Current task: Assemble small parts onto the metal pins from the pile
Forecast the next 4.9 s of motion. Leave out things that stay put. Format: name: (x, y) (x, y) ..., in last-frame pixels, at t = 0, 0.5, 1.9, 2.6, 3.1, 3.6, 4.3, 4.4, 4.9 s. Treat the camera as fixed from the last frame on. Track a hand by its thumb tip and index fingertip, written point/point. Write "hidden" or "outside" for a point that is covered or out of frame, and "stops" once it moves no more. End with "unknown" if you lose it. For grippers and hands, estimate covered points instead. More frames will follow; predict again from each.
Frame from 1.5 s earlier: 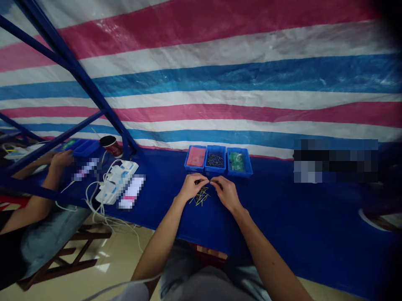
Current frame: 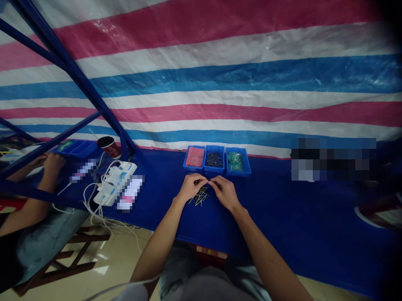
right hand: (211, 181)/(209, 184) (211, 182)/(210, 178) (211, 182)/(208, 182) (211, 182)/(207, 181) (211, 181)/(209, 183) (212, 181)/(214, 191) (211, 182)/(209, 185) (211, 182)/(208, 184) (216, 179)/(214, 177)

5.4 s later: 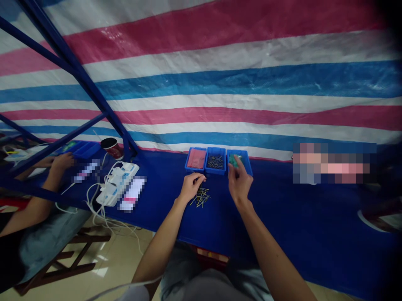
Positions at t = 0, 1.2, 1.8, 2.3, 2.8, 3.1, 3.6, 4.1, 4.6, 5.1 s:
thin metal pin: hidden (206, 187) (210, 180) stops
left hand: (204, 176)/(206, 179) (203, 174)/(204, 175) (209, 181)/(210, 180) stops
right hand: (230, 164)/(233, 155) (211, 186)/(209, 188) (215, 179)/(213, 181) (212, 182)/(208, 183) (212, 182)/(212, 190) (211, 183)/(207, 182) stops

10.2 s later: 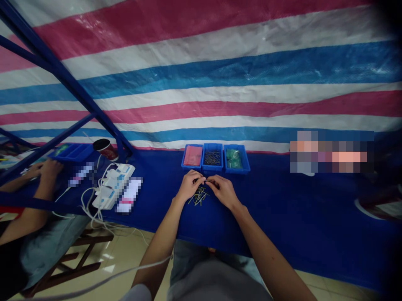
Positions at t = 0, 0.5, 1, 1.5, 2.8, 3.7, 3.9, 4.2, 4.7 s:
thin metal pin: (206, 180) (205, 180) (226, 165) hidden hidden hidden hidden hidden hidden
left hand: (205, 178)/(204, 185) (205, 177)/(203, 186) (200, 173)/(202, 179) (198, 172)/(202, 176) (205, 177)/(205, 178) (207, 180)/(207, 182) stops
right hand: (207, 182)/(206, 182) (208, 182)/(206, 182) (226, 167)/(225, 164) (216, 176)/(215, 176) (207, 185)/(207, 185) (208, 183)/(207, 182) stops

